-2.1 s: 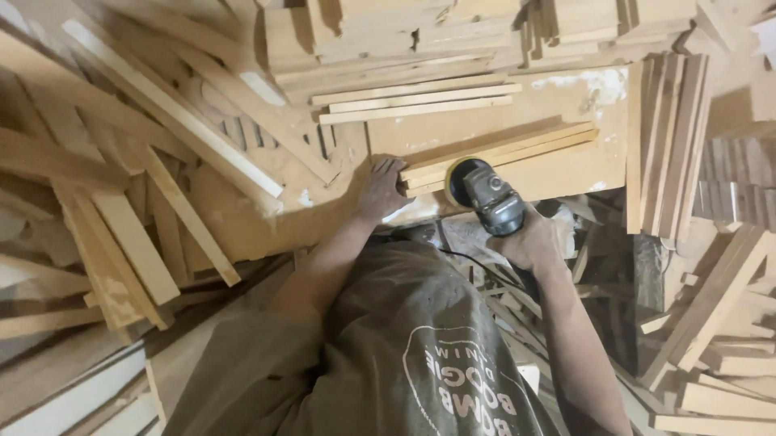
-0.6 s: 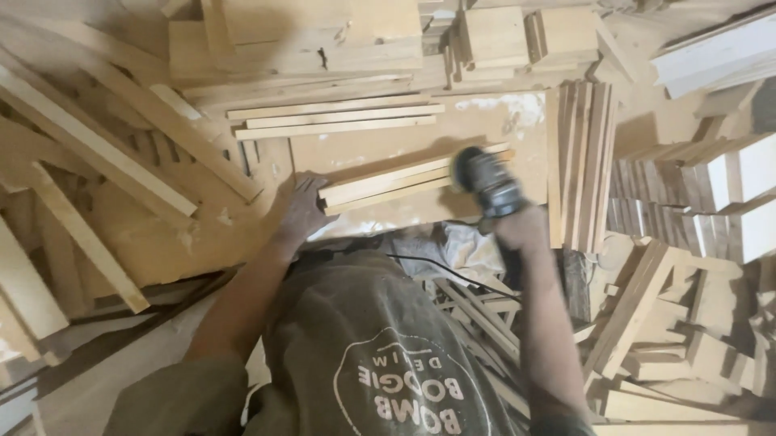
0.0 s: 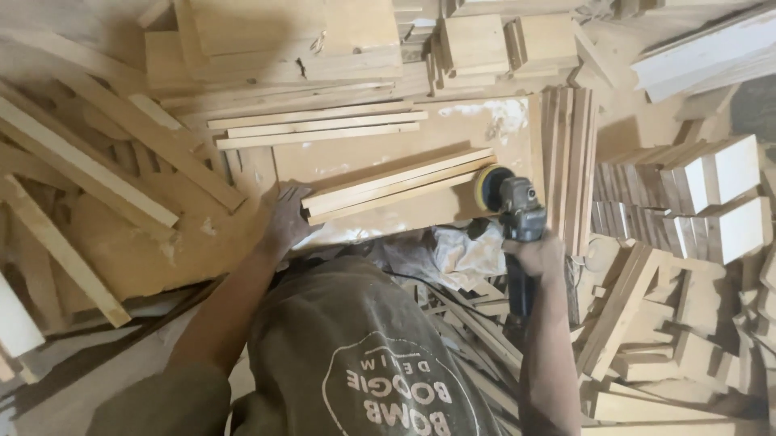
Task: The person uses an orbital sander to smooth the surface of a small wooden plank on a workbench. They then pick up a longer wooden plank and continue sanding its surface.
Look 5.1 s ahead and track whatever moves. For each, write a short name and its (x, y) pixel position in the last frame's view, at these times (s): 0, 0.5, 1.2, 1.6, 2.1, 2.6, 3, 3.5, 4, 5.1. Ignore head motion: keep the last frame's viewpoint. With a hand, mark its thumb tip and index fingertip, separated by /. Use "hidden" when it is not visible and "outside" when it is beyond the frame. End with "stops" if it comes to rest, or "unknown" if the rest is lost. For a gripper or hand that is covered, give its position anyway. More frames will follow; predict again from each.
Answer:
black sander with yellow disc: (521, 218) (469, 211) (402, 229) (474, 203) (494, 211) (545, 201) (515, 269) (514, 312) (516, 314) (380, 225)
stack of short pale wooden planks: (400, 185) (403, 183) (401, 181) (396, 185) (393, 185) (393, 182) (404, 185) (388, 179) (493, 160) (419, 178)
left hand: (325, 228)/(311, 191) (330, 227)/(314, 189) (328, 224)/(310, 195) (325, 227)/(306, 187) (323, 228)/(309, 191) (319, 228)/(308, 189) (348, 225)/(332, 175) (463, 172)/(475, 147) (421, 189)/(411, 142) (337, 215)/(327, 193)
right hand: (495, 241)/(519, 232) (461, 240)/(479, 223) (404, 266)/(421, 236) (465, 235)/(480, 219) (480, 236)/(496, 223) (524, 217)/(539, 211) (496, 254)/(495, 256) (499, 309)/(501, 303) (494, 312)/(501, 323) (382, 263)/(401, 237)

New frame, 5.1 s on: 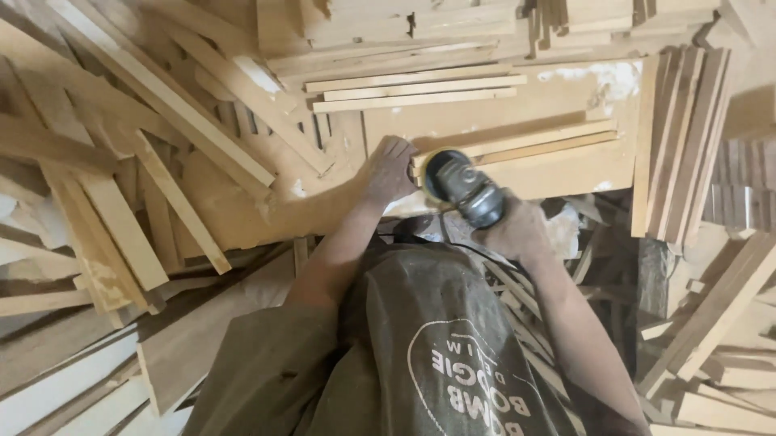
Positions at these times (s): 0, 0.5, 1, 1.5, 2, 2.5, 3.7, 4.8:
black sander with yellow disc: (470, 194) (470, 197) (482, 197) (610, 174) (619, 160) (652, 175) (531, 198) (665, 164)
stack of short pale wooden planks: (515, 147) (515, 146) (512, 148) (501, 152) (496, 155) (497, 154) stops
left hand: (424, 182)/(415, 159) (413, 179)/(415, 159) (410, 174)/(414, 154) (422, 182)/(414, 154) (415, 187)/(410, 156) (417, 185)/(412, 156) (412, 184)/(410, 156) (427, 186)/(412, 153)
right hand: (471, 233)/(490, 208) (472, 234)/(489, 208) (487, 238)/(503, 215) (586, 204)/(608, 197) (585, 191)/(607, 179) (612, 196)/(639, 187) (521, 239)/(539, 209) (640, 189)/(654, 183)

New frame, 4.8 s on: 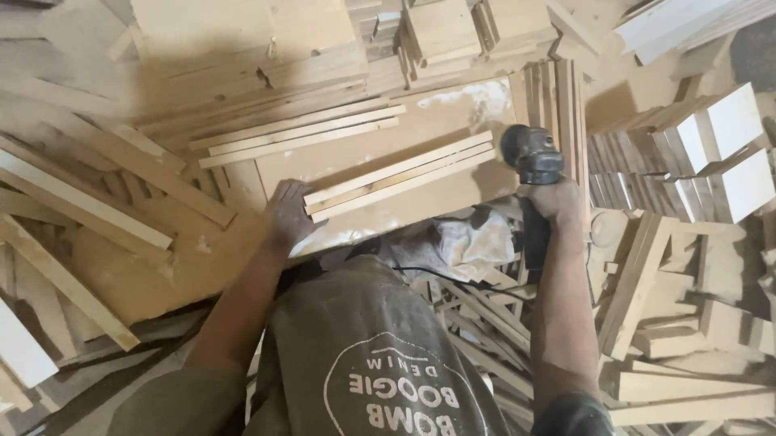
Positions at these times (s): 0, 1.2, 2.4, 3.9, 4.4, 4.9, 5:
black sander with yellow disc: (537, 166) (515, 252) (381, 205) (487, 199) (408, 215) (526, 213) (524, 236)
stack of short pale wooden planks: (400, 176) (379, 160) (373, 158) stops
left hand: (334, 220)/(312, 192) (335, 192)/(328, 178) (321, 190)/(314, 176) (319, 188)/(313, 173) (320, 184)/(315, 171) (312, 194)/(310, 184) (323, 190)/(319, 176)
right hand: (521, 192)/(535, 184) (504, 252)/(507, 239) (383, 237)/(401, 213) (476, 227)/(494, 214) (402, 239)/(416, 215) (511, 224)/(526, 217) (513, 234)/(520, 234)

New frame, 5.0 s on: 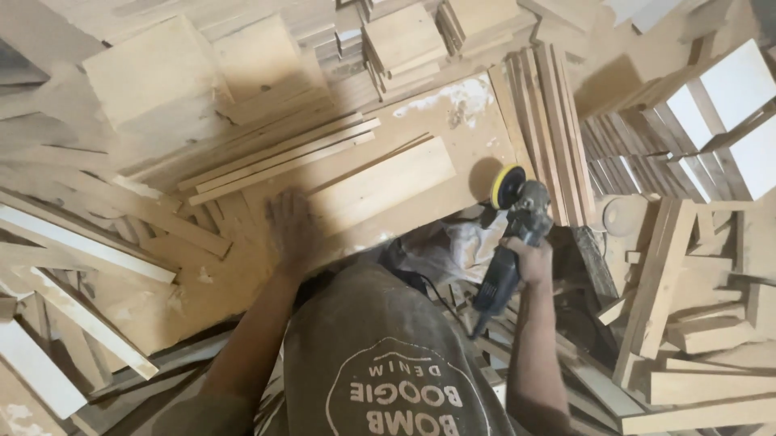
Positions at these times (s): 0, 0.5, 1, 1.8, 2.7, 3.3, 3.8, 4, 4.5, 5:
black sander with yellow disc: (518, 236) (512, 261) (486, 258) (470, 187) (370, 201) (471, 202) (456, 201) (500, 202) (500, 260) (468, 251)
stack of short pale wooden planks: (359, 171) (355, 186) (358, 207) (347, 179) (347, 179) (347, 179) (347, 179) (347, 179) (354, 204) (358, 176)
flat pale wooden plank: (367, 193) (364, 200) (343, 188) (344, 203) (345, 204) (344, 201) (351, 199) (352, 200) (347, 187) (359, 206)
left hand: (309, 212)/(302, 199) (407, 185)/(397, 158) (315, 209)/(335, 215) (313, 213)/(296, 197) (307, 209)/(291, 193) (309, 211)/(295, 193) (312, 212)/(294, 194) (323, 213)/(298, 190) (325, 209)/(320, 196) (329, 200)/(318, 191)
right hand: (505, 235)/(514, 234) (498, 265)/(503, 262) (468, 262)/(475, 257) (453, 218)/(479, 202) (379, 235)/(388, 203) (463, 230)/(479, 214) (451, 233)/(469, 213) (483, 223)/(497, 214) (489, 260)/(497, 254) (451, 265)/(463, 255)

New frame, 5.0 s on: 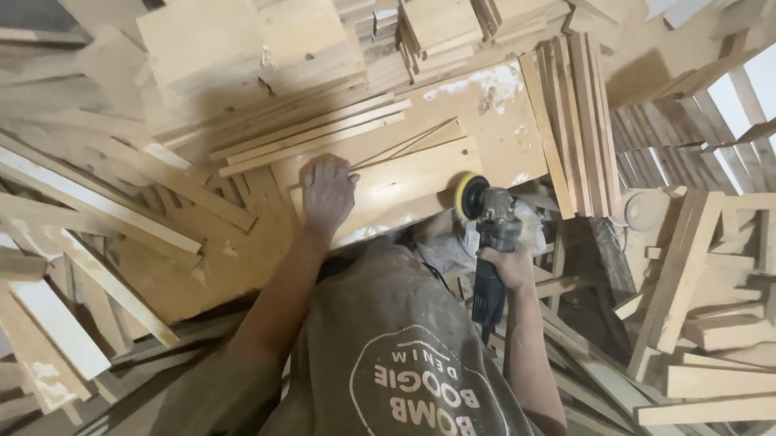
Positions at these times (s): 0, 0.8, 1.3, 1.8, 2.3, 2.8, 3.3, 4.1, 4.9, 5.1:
black sander with yellow disc: (495, 233) (479, 183) (425, 175) (395, 221) (479, 163) (498, 193) (487, 187) (547, 251) (499, 221) (461, 210)
flat pale wooden plank: (388, 183) (382, 183) (380, 183) (381, 179) (381, 182) (387, 180) (390, 175) (382, 168) (370, 179) (370, 181)
left hand: (358, 176)/(347, 166) (335, 191)/(324, 176) (333, 190)/(324, 177) (333, 190)/(322, 177) (333, 188)/(322, 173) (335, 187)/(322, 172) (332, 193)/(322, 179) (408, 175)/(385, 142) (374, 204)/(385, 232) (343, 194)/(339, 192)
right hand: (478, 245)/(488, 238) (472, 216)/(490, 198) (408, 213)/(430, 186) (396, 244)/(404, 216) (476, 193)/(489, 177) (486, 222)/(507, 207) (476, 220)/(501, 202) (539, 250)/(543, 241) (478, 232)/(488, 224) (445, 239)/(461, 223)

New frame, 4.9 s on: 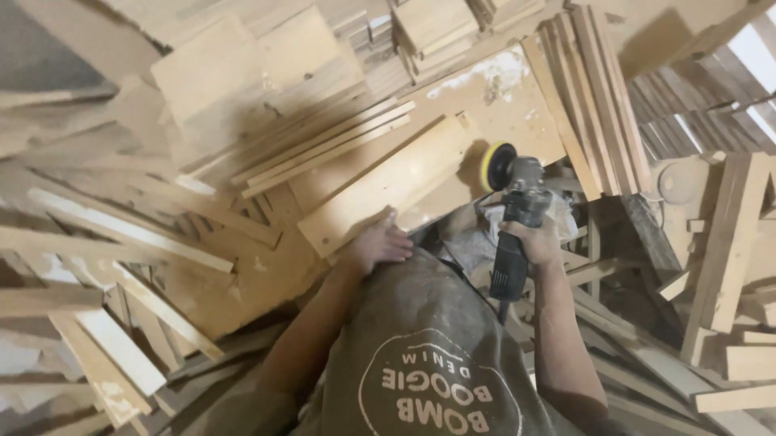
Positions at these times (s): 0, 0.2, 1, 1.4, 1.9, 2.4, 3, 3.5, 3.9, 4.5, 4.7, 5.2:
black sander with yellow disc: (519, 212) (479, 205) (428, 185) (442, 159) (484, 141) (502, 154) (496, 169) (528, 188) (517, 188) (514, 187) (505, 194) (516, 188)
flat pale wooden plank: (386, 185) (385, 187) (386, 189) (386, 187) (385, 187) (386, 189) (388, 190) (387, 188) (283, 247) (233, 248) (242, 249) (177, 319)
left hand: (392, 209)/(406, 235) (360, 203)/(356, 201) (357, 196)/(336, 188) (357, 197)/(338, 189) (356, 197)/(338, 189) (358, 196)/(339, 189) (358, 200)/(337, 191) (401, 216)/(369, 180) (313, 263)/(263, 265) (267, 248)/(229, 262) (264, 245)/(240, 259) (209, 308)/(174, 338)
right hand: (498, 225)/(508, 216) (465, 236)/(480, 218) (440, 210)/(449, 193) (424, 189)/(440, 175) (482, 172)/(492, 165) (496, 188)/(514, 172) (499, 199)/(516, 184) (508, 192)/(516, 187) (510, 188)/(512, 184) (515, 220)/(503, 193) (495, 202)/(497, 197) (517, 214)/(505, 198)

